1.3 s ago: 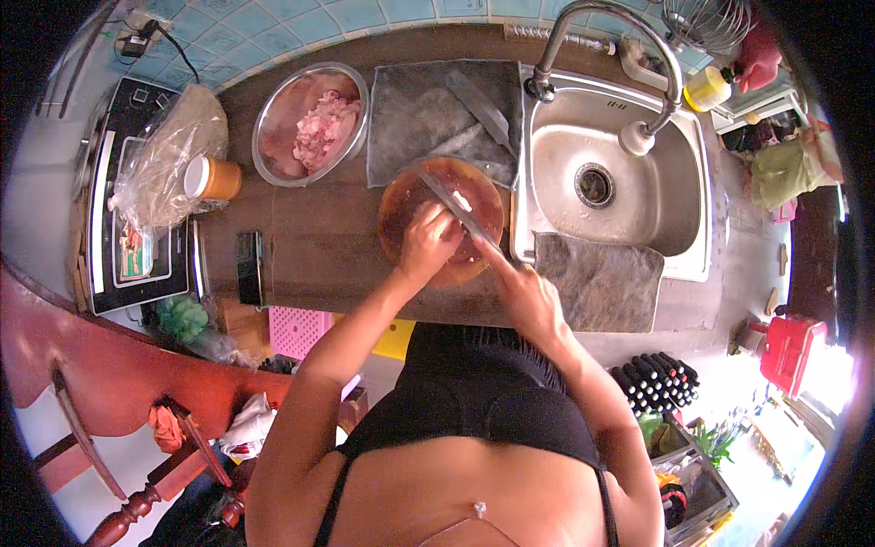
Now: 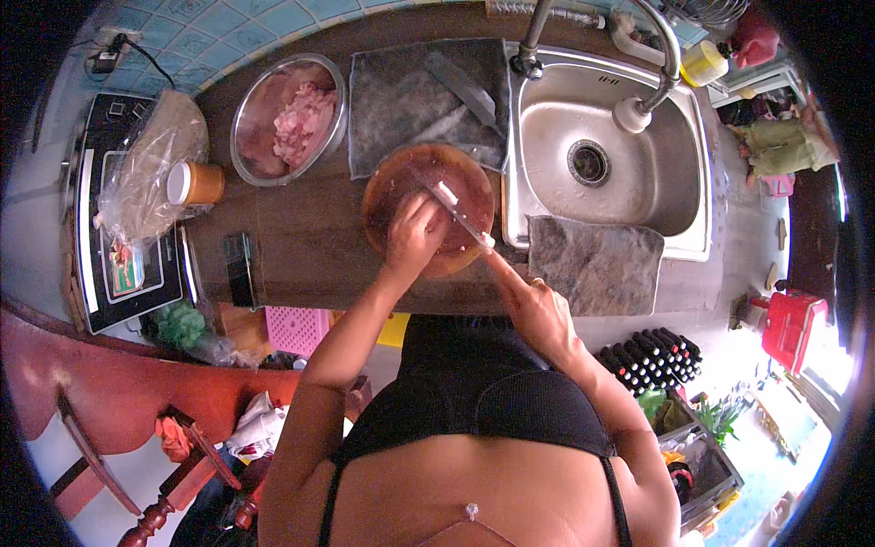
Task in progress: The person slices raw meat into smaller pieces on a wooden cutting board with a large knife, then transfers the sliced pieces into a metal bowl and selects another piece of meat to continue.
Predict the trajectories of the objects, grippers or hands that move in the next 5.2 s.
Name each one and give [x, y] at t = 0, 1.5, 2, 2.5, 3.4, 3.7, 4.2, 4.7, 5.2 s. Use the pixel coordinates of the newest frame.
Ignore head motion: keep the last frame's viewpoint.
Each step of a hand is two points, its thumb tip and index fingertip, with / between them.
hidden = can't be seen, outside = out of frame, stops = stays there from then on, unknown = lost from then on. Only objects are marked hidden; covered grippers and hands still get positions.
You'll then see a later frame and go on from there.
large kitchen knife: [463, 224] [449, 202] [433, 195] [430, 186] [448, 218] [443, 218] [442, 215] [465, 169] [463, 241]
right hand: [511, 290]/[492, 247] [480, 253]/[471, 206] [472, 257]/[451, 209] [463, 250]/[450, 203] [477, 276]/[464, 230] [478, 281]/[464, 237] [474, 278]/[460, 232] [482, 222]/[480, 176] [492, 306]/[482, 263]

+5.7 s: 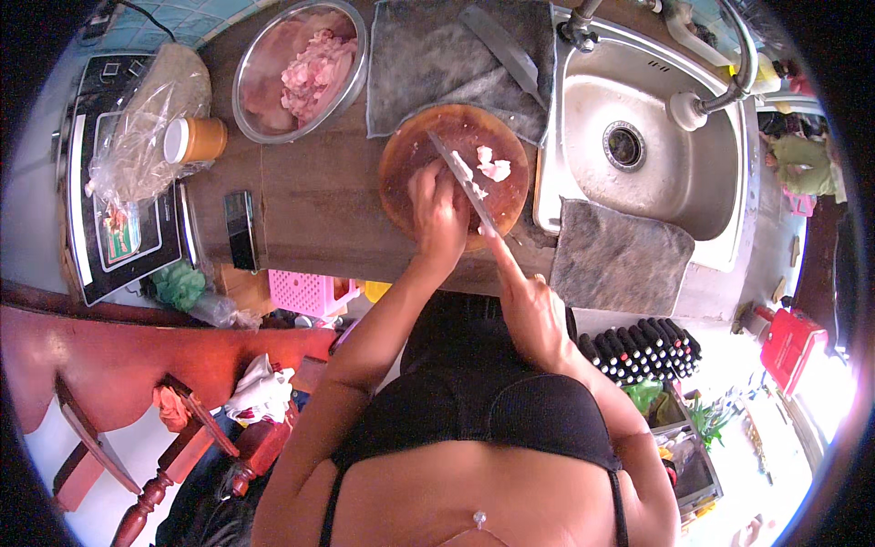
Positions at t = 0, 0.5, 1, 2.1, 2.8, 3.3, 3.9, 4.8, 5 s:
large kitchen knife: [474, 202] [471, 196] [457, 170] [472, 196] [487, 220] [460, 179] [476, 213] [494, 231] [496, 235]
right hand: [505, 278]/[496, 228] [497, 267]/[490, 215] [494, 239]/[480, 189] [509, 268]/[495, 220] [506, 270]/[516, 249] [481, 230]/[490, 217] [498, 264]/[508, 263] [509, 276]/[523, 274] [513, 286]/[528, 286]

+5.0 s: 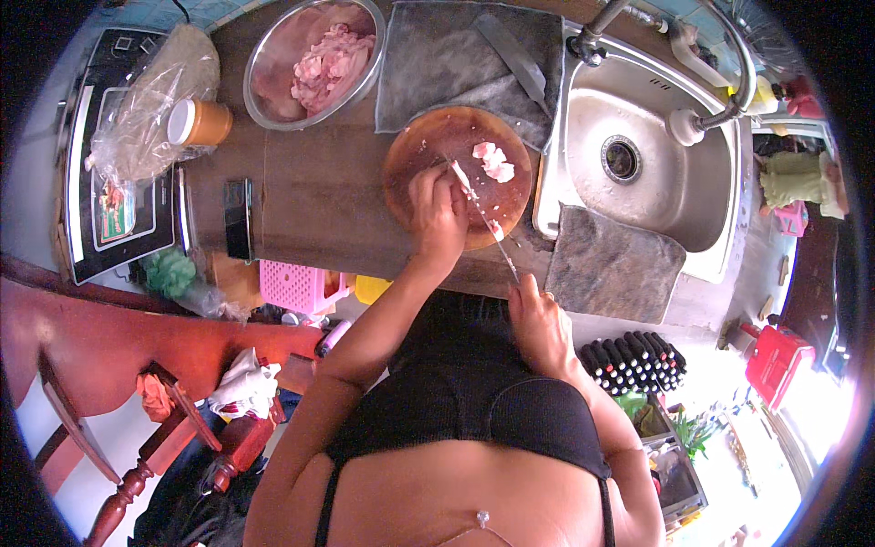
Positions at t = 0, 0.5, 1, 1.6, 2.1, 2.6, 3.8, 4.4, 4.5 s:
large kitchen knife: [495, 237] [491, 242] [480, 226] [483, 181] [483, 225] [457, 182] [508, 155] [459, 187] [472, 194]
right hand: [509, 287]/[523, 288] [506, 292]/[520, 294] [496, 276]/[505, 268] [505, 225]/[513, 218] [502, 270]/[516, 267] [484, 235]/[492, 226] [532, 224]/[537, 219] [474, 222]/[486, 215] [485, 225]/[498, 220]

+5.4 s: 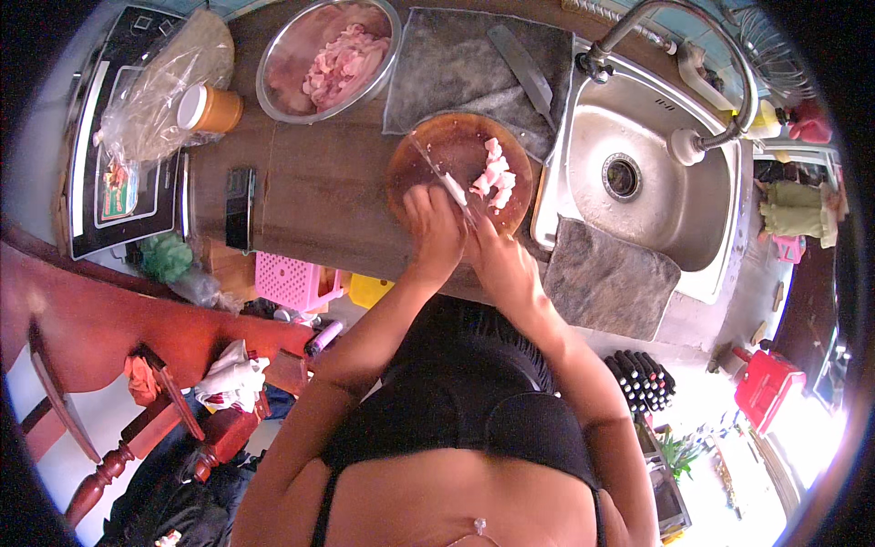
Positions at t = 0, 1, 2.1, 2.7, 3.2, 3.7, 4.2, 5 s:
large kitchen knife: [457, 200] [488, 181] [458, 203] [489, 215] [450, 198] [441, 186] [505, 191] [454, 208]
left hand: [461, 208]/[445, 192] [449, 197]/[442, 182] [459, 203]/[441, 196] [450, 193]/[438, 183] [461, 205]/[441, 192] [455, 204]/[442, 197] [444, 195]/[439, 182] [448, 205]/[438, 197]
right hand: [473, 240]/[483, 231] [500, 232]/[509, 228] [482, 247]/[492, 242] [511, 266]/[524, 261] [464, 230]/[474, 221] [466, 229]/[476, 222] [524, 249]/[534, 246] [479, 251]/[486, 230]

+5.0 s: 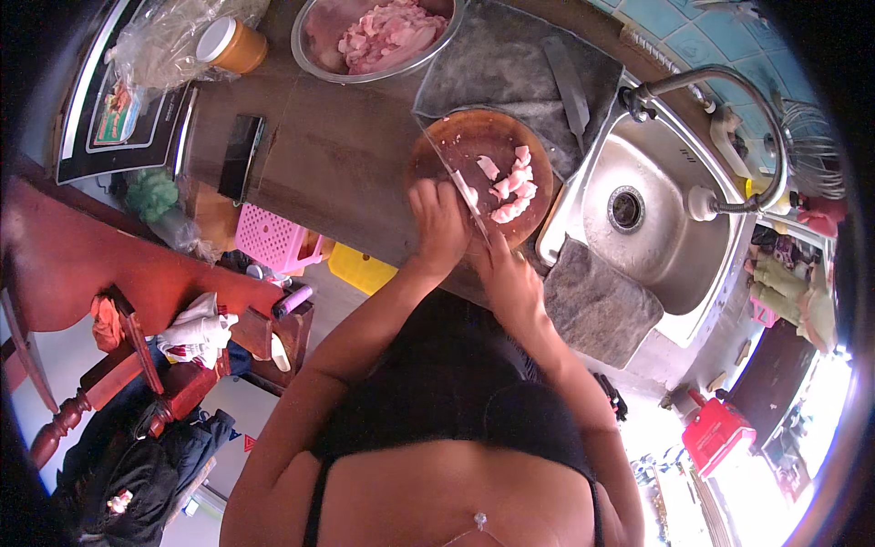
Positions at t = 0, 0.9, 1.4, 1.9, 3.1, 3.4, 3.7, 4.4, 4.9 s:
large kitchen knife: [468, 202] [518, 199] [484, 233] [477, 224] [491, 235] [481, 250] [469, 186] [491, 236] [471, 204]
left hand: [462, 198]/[454, 188] [462, 195]/[457, 180] [460, 204]/[452, 191] [459, 207]/[451, 198] [471, 199]/[472, 185] stops
right hand: [483, 251]/[493, 232] [524, 259]/[535, 260] [502, 284]/[514, 282] [496, 271]/[506, 259] [494, 286]/[507, 289] [485, 303]/[497, 303] [468, 234]/[481, 230] [489, 290]/[501, 294] [476, 260]/[488, 258]

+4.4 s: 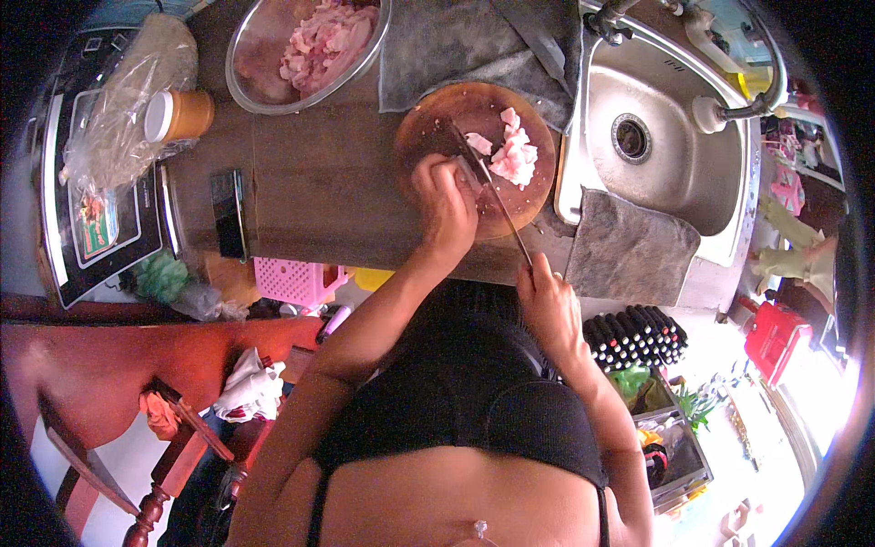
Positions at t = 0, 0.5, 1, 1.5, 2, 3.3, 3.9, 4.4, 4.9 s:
large kitchen knife: [503, 212] [472, 187] [471, 184] [509, 229] [478, 200] [492, 223] [471, 198] [473, 200] [485, 221]
piece of raw meat being sliced: [463, 171] [458, 170] [456, 173] [464, 176] [461, 177] [453, 181] stops
left hand: [463, 180]/[457, 162] [478, 189]/[458, 167] [469, 187]/[457, 173] [458, 177]/[452, 164] [470, 190]/[450, 171] [457, 186]/[447, 170] [466, 192]/[447, 177] [464, 187]/[447, 174] [454, 185]/[443, 171]
right hand: [518, 269]/[532, 269] [496, 242]/[507, 235] [496, 238]/[507, 234] [524, 276]/[537, 278] [497, 245]/[505, 231] [515, 274]/[531, 273] [496, 249]/[504, 238] [503, 251]/[509, 237] [516, 273]/[531, 271]

